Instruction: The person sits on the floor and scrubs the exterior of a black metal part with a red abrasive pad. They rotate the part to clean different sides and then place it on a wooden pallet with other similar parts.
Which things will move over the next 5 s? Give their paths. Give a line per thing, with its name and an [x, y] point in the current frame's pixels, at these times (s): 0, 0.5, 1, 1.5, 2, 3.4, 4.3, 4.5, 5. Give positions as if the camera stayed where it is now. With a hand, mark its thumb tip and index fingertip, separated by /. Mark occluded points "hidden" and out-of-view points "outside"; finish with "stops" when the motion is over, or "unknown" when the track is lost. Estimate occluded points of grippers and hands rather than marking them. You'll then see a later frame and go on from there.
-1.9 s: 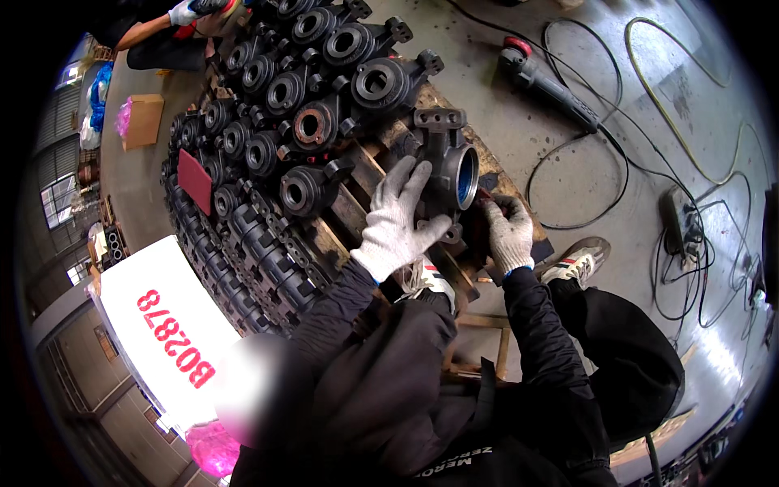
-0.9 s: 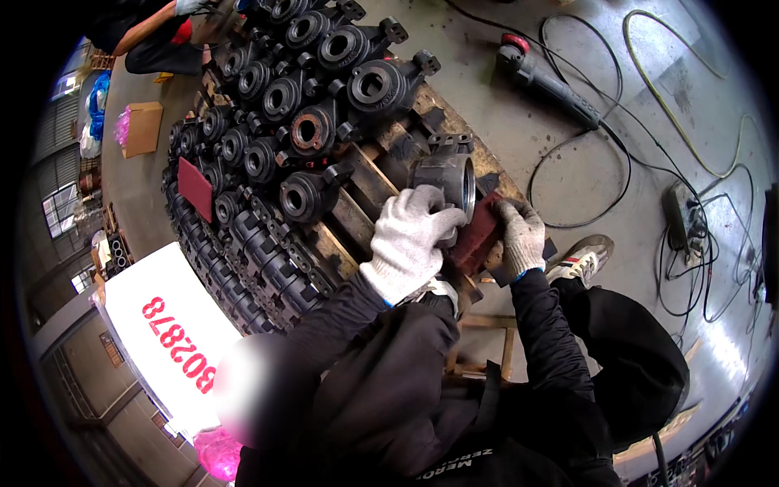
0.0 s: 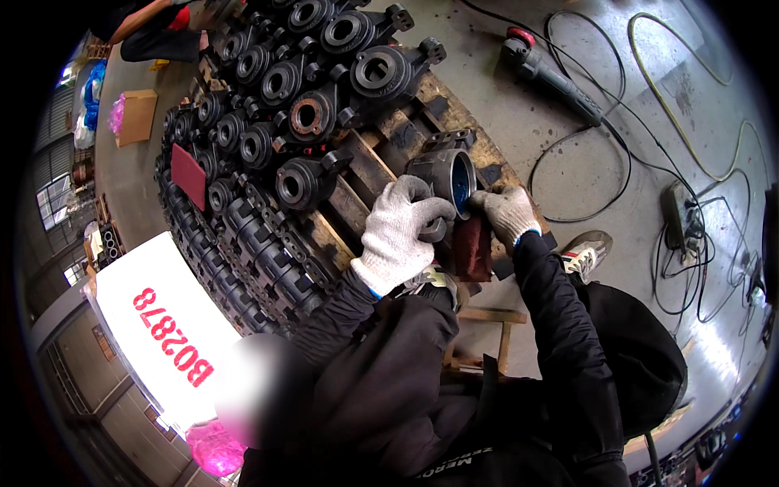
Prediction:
black metal housing: [443, 177] [442, 169] [445, 169] [441, 161] [439, 158] [428, 159] [442, 188] stops
red abrasive pad: [472, 243] [486, 221] [483, 231] [482, 227] [487, 222] [479, 228] [494, 236] [499, 235] [507, 235]
left hand: [426, 229]/[446, 214] [425, 208]/[445, 197] [428, 212]/[450, 201] [416, 197]/[440, 181] [408, 193]/[437, 176] [391, 177]/[417, 161] [427, 244]/[443, 226] [427, 244]/[432, 212] [441, 251]/[404, 188]
right hand: [473, 195]/[477, 201] [476, 173]/[483, 168] [472, 183]/[481, 188] [469, 175]/[475, 184] [472, 170]/[481, 176] [500, 186]/[500, 188] [508, 206]/[508, 196] [518, 206]/[519, 196] [536, 206]/[540, 196]

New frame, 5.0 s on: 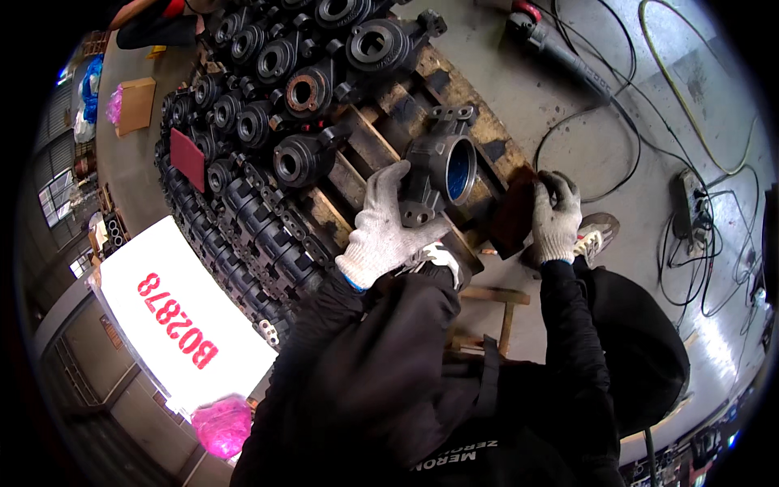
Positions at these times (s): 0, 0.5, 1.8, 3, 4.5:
red abrasive pad: [511, 214] [524, 193] hidden hidden [641, 212]
left hand: [441, 228]/[403, 164] [439, 212]/[414, 163] unknown
right hand: [542, 185]/[546, 176] [554, 178]/[556, 171] [636, 186]/[643, 167] unknown

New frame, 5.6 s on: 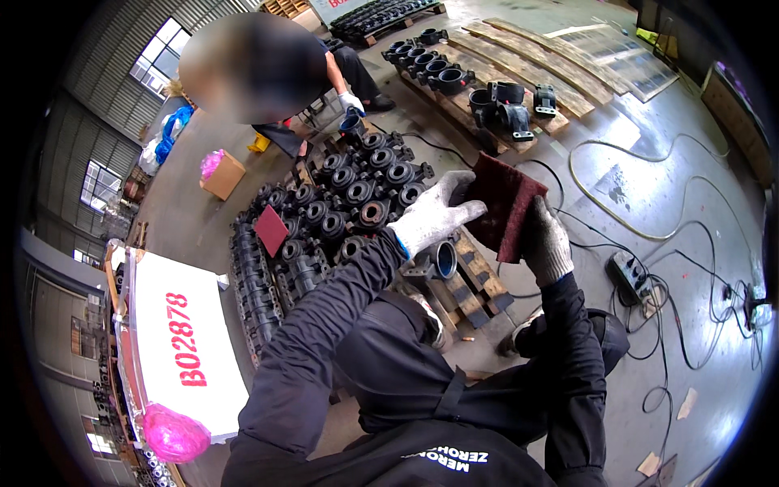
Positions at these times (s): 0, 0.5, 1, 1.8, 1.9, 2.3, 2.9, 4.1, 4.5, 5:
red abrasive pad: [502, 207] [493, 205] [488, 204] [494, 201] [492, 197] [492, 200] [491, 205] [494, 191] [479, 197] [486, 220]
left hand: [482, 208]/[469, 179] [494, 232]/[483, 194] [489, 227]/[487, 181] [485, 215]/[484, 186] [484, 212]/[484, 184] [489, 206]/[489, 191] [482, 195]/[491, 188] [482, 188]/[480, 190] [469, 195]/[476, 187] [472, 217]/[475, 212]
right hand: [540, 197]/[525, 191] [513, 199]/[511, 187] [499, 227]/[494, 195] [489, 229]/[496, 190] [487, 230]/[497, 189] [489, 222]/[499, 188] [495, 205]/[500, 189] [496, 192]/[503, 181] [480, 212]/[487, 193] [486, 230]/[491, 210]

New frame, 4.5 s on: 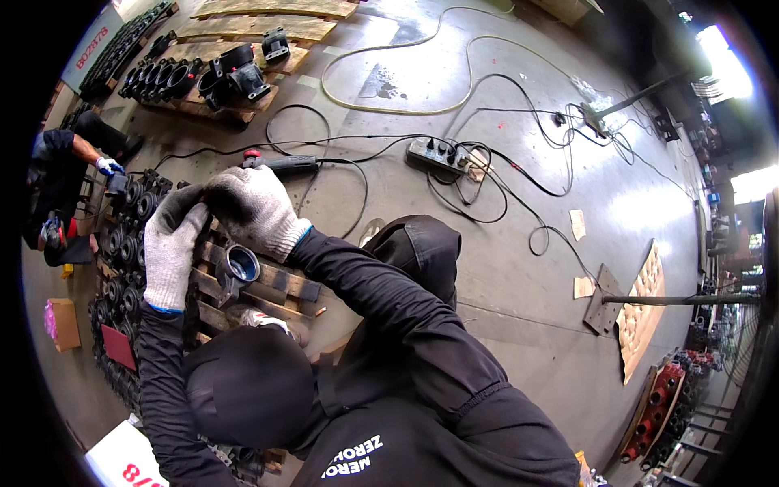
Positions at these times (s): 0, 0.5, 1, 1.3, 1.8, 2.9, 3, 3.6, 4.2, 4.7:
red abrasive pad: [209, 201] [232, 216] [287, 260] [277, 263] [277, 265] [274, 274] [274, 273] [303, 229] [305, 237] [273, 273]
left hand: [200, 206]/[204, 191] [218, 223]/[221, 214] [251, 307]/[225, 277] [254, 305]/[232, 275] stops
right hand: [218, 215]/[212, 193] [236, 226]/[225, 206] [283, 260]/[280, 255] [278, 264]/[274, 260] [282, 267]/[268, 258] [276, 279]/[275, 273] [275, 278]/[273, 272] [278, 261]/[272, 255] [279, 275]/[277, 268] [275, 276]/[271, 273]

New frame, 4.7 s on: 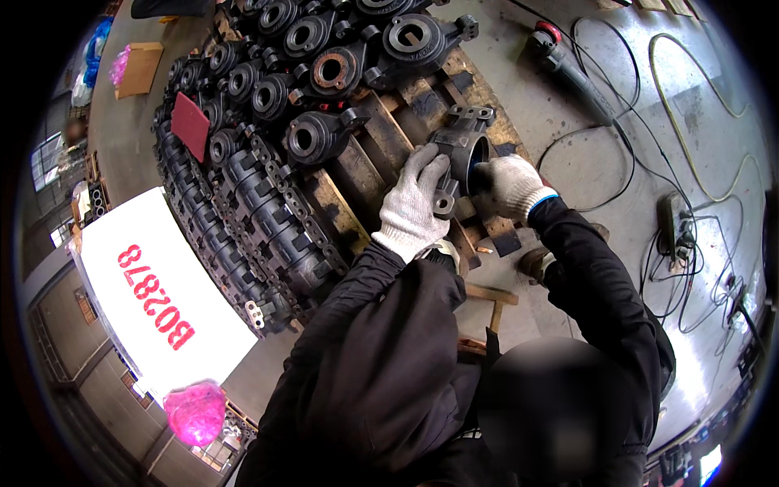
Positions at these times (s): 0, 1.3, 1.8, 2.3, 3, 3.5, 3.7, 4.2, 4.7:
red abrasive pad: [482, 185] [552, 175] [544, 175] [545, 177] [551, 177] [548, 180] [479, 176] [507, 216] [509, 212]
right hand: [483, 193]/[477, 181] [490, 181]/[489, 160] [487, 186]/[483, 174] [482, 185]/[481, 171] [486, 180]/[492, 159] [482, 180]/[485, 167] [480, 183]/[478, 171] [478, 193]/[467, 187] [477, 184]/[476, 184]

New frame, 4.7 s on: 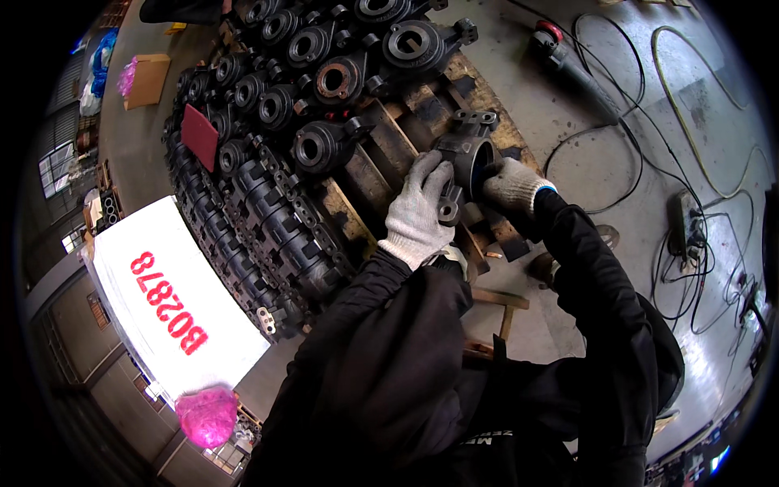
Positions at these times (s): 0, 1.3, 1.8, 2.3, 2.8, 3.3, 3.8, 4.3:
black metal housing: [466, 163] [465, 159] [464, 164] [465, 166] [460, 166] [440, 154] [421, 140] [422, 138]
red abrasive pad: [517, 217] [500, 212] [496, 210] [497, 207] [498, 215] [511, 225] stops
left hand: [448, 209]/[448, 166] [445, 209]/[447, 165] [444, 210]/[446, 166] [446, 209]/[448, 167] [435, 208]/[440, 165] [396, 185]/[404, 143] [385, 175]/[385, 156] [383, 168]/[373, 167]
right hand: [485, 189]/[484, 189] [475, 178]/[468, 181] [498, 199]/[497, 195] [503, 190]/[500, 179] [500, 202]/[494, 193] [505, 200]/[503, 193] stops

